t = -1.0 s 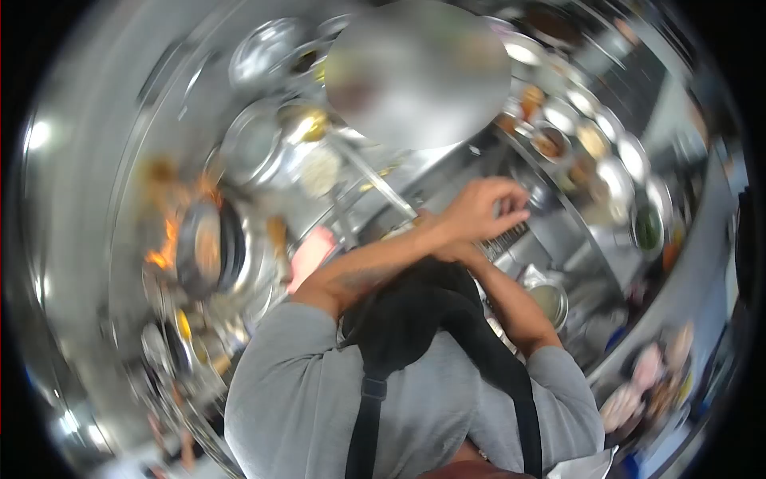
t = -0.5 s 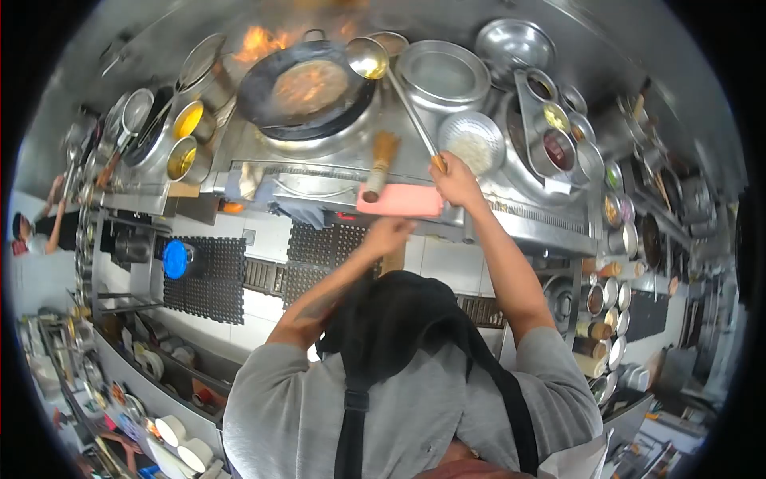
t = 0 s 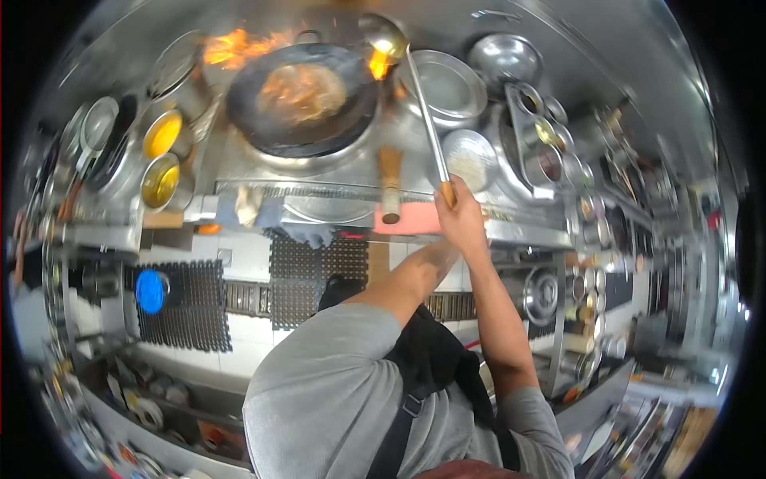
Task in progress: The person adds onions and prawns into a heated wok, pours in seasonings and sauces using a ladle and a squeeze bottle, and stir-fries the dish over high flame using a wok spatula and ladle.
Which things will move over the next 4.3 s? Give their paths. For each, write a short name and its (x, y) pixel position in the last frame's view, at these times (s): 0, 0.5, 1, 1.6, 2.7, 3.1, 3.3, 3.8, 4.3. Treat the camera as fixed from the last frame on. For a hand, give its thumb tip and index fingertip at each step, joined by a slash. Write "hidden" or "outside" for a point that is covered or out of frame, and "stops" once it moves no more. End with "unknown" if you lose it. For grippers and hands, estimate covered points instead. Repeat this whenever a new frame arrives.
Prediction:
long-handled steel ladle: (415, 84) (533, 120) (348, 96) (342, 137) (329, 104) (374, 104) (370, 79) (361, 86) (371, 95)
perforated steel skimmer: (468, 165) (407, 82) (287, 68) (354, 21) (486, 151) (335, 19) (281, 29) (286, 38) (288, 47)
chopped white onions: (467, 170) (405, 88) (307, 107) hidden hidden (325, 105) stops
left hand: (486, 220)/(491, 232) (399, 162)/(396, 169) (295, 125)/(276, 126) (384, 92)/(388, 99) (500, 186)/(497, 186) (286, 90)/(281, 94) (240, 96)/(237, 96) (247, 109)/(243, 108) (250, 118)/(246, 119)
right hand: (441, 194)/(452, 180) (507, 224)/(507, 210) (356, 144)/(355, 143) (367, 181)/(365, 166) (368, 192)/(372, 175) (373, 180)/(374, 178) (376, 168)/(389, 145) (372, 178)/(384, 147) (389, 186)/(394, 154)

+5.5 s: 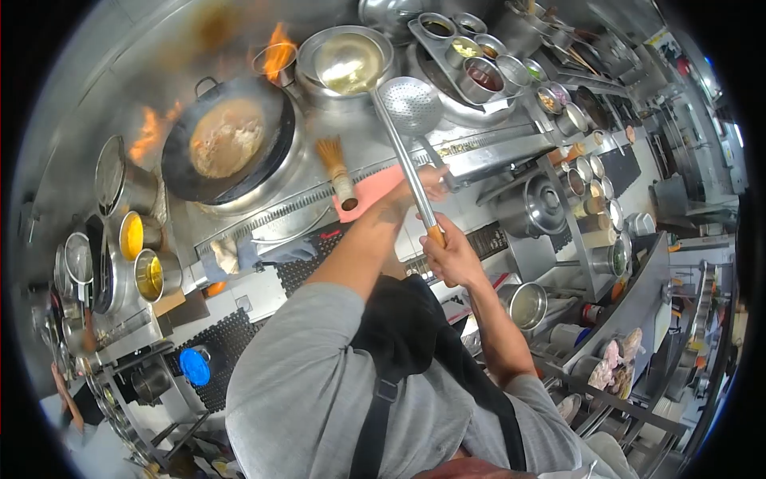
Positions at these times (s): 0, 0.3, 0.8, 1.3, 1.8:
long-handled steel ladle: (387, 120) (262, 142) (208, 162) (237, 156) (244, 119)
left hand: (443, 167)/(442, 176) (385, 240)/(384, 240) (227, 324)/(246, 324) (232, 185)/(226, 185) (248, 226)/(235, 216)
right hand: (422, 240)/(418, 218) (338, 216)/(330, 192) (267, 200)/(262, 178) (291, 228)/(284, 200) (274, 143)/(270, 125)

